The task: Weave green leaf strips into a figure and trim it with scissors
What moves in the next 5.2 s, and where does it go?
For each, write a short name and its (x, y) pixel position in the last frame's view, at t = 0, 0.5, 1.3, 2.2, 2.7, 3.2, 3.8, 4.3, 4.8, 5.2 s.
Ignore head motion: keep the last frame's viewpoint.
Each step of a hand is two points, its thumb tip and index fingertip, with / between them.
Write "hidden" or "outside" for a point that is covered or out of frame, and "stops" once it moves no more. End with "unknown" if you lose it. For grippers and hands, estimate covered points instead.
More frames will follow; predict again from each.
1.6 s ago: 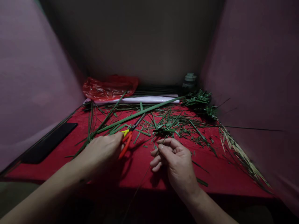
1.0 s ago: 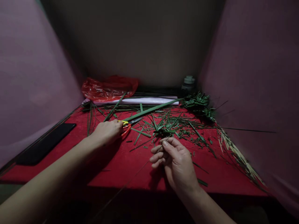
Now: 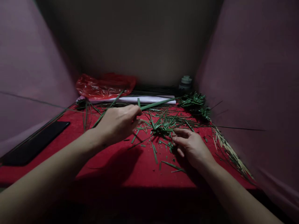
woven green leaf figure: (161, 131) (162, 129) (153, 126) (156, 127) stops
long thin green leaf strip: (61, 108) hidden hidden hidden hidden (74, 142) (75, 143) (74, 146) (73, 145) (72, 146)
left hand: (141, 121)/(138, 117) (155, 119)/(153, 124) (153, 115)/(152, 122) (152, 126)/(150, 128) (153, 126)/(152, 127) (151, 126)/(152, 126) (154, 124)/(153, 125) (154, 126)/(152, 125) (155, 125)/(153, 126) (155, 123)/(152, 125)
right hand: (173, 137)/(172, 131) (165, 119)/(163, 121) (152, 125)/(152, 125) (154, 129)/(153, 130) (155, 127)/(154, 129) (154, 126)/(155, 128) (155, 126)/(155, 128) (156, 125)/(156, 130) (153, 129)/(152, 127) (157, 125)/(155, 125)

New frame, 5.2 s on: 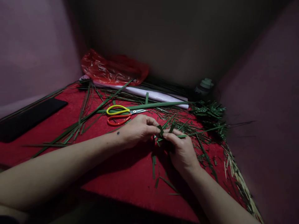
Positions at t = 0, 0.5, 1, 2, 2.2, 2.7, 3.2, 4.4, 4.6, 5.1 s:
woven green leaf figure: (164, 135) (164, 136) (162, 138) (163, 139) (163, 138) (164, 137) (165, 136) (172, 134) stops
long thin green leaf strip: (54, 145) (54, 147) (42, 151) (79, 127) (79, 130) (77, 136) (76, 139) (81, 142) (83, 137) (85, 136)
left hand: (163, 132)/(159, 133) (164, 128)/(161, 132) (156, 134)/(155, 138) (161, 135)/(162, 138) (163, 130)/(162, 134) (161, 130)/(160, 134) (162, 131)/(161, 131) (161, 132)/(163, 135) (160, 134)/(167, 133) (158, 135)/(168, 131)
right hand: (165, 135)/(163, 134) (163, 134)/(161, 134) (162, 141)/(159, 141) (160, 147)/(156, 144) (161, 143)/(159, 141) (166, 139)/(163, 136) (166, 137)/(164, 134) (170, 133)/(172, 133) (173, 131)/(174, 133) (173, 131)/(173, 131)

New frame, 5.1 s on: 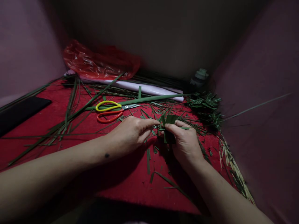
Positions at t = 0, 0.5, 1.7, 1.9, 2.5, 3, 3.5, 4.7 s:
woven green leaf figure: (167, 127) (166, 127) (167, 127) (167, 128) (165, 128) (166, 127) (165, 126) (161, 130)
long thin green leaf strip: (65, 135) (64, 136) (60, 145) (59, 145) (59, 145) (57, 144) (56, 144) (52, 147)
left hand: (151, 129)/(161, 125) (150, 130)/(160, 126) (153, 129)/(163, 126) (153, 129)/(162, 127) (157, 129)/(162, 127) (155, 131)/(162, 126) (156, 130)/(162, 127) (157, 130)/(157, 134)
right hand: (166, 124)/(166, 124) (165, 125)/(164, 125) (166, 124)/(170, 126) (166, 124)/(171, 127) (164, 126)/(167, 126) (166, 126)/(173, 128) (166, 125)/(168, 127) (161, 129)/(163, 130)

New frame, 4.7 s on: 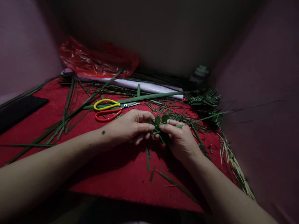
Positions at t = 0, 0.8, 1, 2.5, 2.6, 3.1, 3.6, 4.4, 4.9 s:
woven green leaf figure: (161, 128) (160, 128) (159, 130) (157, 131) (157, 132) (155, 132) (159, 131) (161, 128) (160, 127)
long thin green leaf strip: (47, 146) (49, 147) (46, 148) (41, 152) (41, 152) (37, 153) (34, 153) (31, 152) (31, 151)
left hand: (156, 128)/(156, 132) (161, 127)/(161, 124) (158, 125)/(161, 126) (154, 124)/(158, 121) (152, 124)/(157, 122) (157, 121)/(157, 123) (160, 124)/(157, 119) (154, 129)/(157, 132) (154, 130)/(156, 134)

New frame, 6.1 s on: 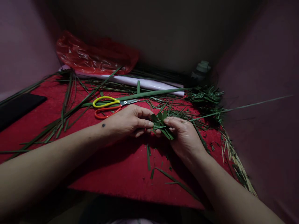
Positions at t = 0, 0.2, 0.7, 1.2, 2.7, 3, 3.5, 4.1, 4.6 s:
long thin green leaf strip: (23, 151) (23, 151) (23, 151) (24, 150) (16, 154) (15, 154) (15, 153) (15, 152) hidden
left hand: (156, 127)/(159, 128) (156, 127)/(158, 128) (157, 127)/(159, 128) (156, 126)/(156, 129) (154, 127)/(153, 129) (152, 127)/(149, 130) (153, 129)/(149, 131) (153, 128)/(152, 131) (152, 126)/(150, 125)

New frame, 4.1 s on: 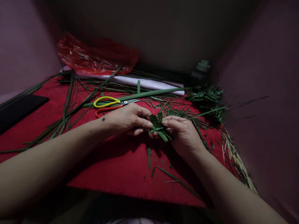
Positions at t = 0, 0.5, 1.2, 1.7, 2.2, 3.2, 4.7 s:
woven green leaf figure: (158, 126) (160, 123) (163, 120) (163, 120) (162, 119) (149, 125) (136, 162)
long thin green leaf strip: (20, 151) hidden hidden hidden (108, 134) (112, 163) (153, 115)
left hand: (153, 127)/(152, 130) (152, 125)/(150, 124) (151, 124)/(148, 126) (148, 123)/(144, 126) (144, 126)/(141, 130) (142, 124)/(136, 130) (166, 91)/(161, 94)
right hand: (164, 123)/(165, 123) (166, 120)/(167, 119) (164, 119)/(169, 119) (165, 118)/(172, 118) (165, 118)/(171, 118) (148, 127)/(157, 126) (138, 165)/(145, 158)

